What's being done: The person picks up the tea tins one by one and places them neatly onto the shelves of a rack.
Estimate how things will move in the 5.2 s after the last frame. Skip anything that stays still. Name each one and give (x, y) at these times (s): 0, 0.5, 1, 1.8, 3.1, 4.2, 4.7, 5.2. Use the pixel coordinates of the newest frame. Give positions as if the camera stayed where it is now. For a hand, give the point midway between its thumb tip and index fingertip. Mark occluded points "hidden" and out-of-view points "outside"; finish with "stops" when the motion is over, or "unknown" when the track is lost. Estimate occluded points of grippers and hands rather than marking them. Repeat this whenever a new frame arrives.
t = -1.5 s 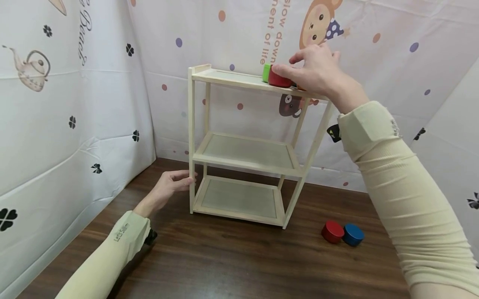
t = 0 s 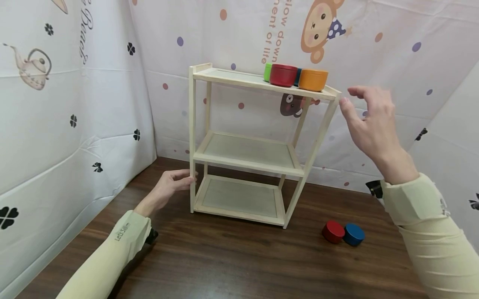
red round tea tin: (334, 232) (334, 232) (334, 232) (334, 232) (333, 230) (328, 200) (325, 192) (318, 186)
right hand: (350, 92) (348, 120) (347, 144) (335, 190) (334, 232) (328, 201) (324, 192) (316, 186)

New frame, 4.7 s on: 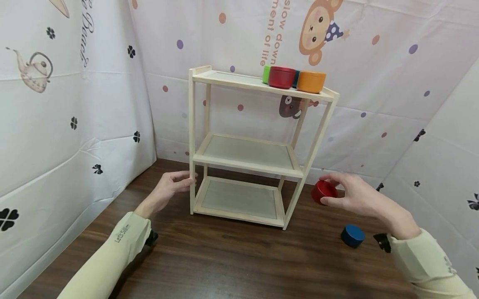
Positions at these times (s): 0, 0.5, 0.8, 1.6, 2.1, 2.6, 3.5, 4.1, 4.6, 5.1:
red round tea tin: (323, 192) (316, 186) (307, 180) (276, 142) (263, 102) (249, 57) (251, 60) (250, 68) (250, 71) (250, 72)
right hand: (323, 192) (315, 186) (307, 180) (277, 140) (264, 97) (250, 49) (250, 50) (250, 59) (249, 59) (256, 43)

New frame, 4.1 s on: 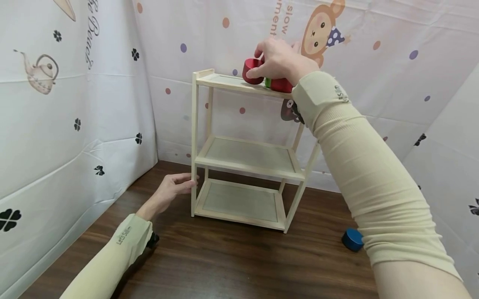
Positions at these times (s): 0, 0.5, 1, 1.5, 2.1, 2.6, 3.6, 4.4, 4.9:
right hand: (253, 63) (252, 63) (259, 47) (282, 45) (317, 66) (351, 100) (365, 177) (359, 218) (350, 231)

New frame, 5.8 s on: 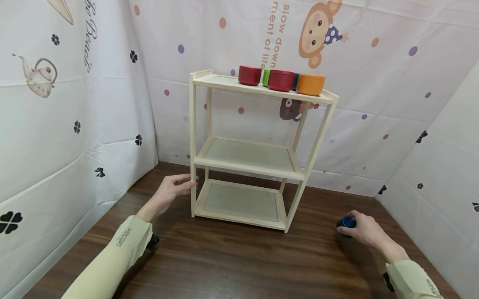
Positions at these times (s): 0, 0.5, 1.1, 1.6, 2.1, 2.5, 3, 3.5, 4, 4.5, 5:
blue round tea tin: (347, 226) (343, 208) (337, 194) (332, 184) (330, 172) (320, 166) (297, 148) (277, 122) (261, 85) (252, 69) (252, 72)
right hand: (346, 224) (342, 208) (334, 194) (330, 183) (329, 172) (319, 167) (297, 149) (276, 121) (260, 84) (249, 63) (250, 65)

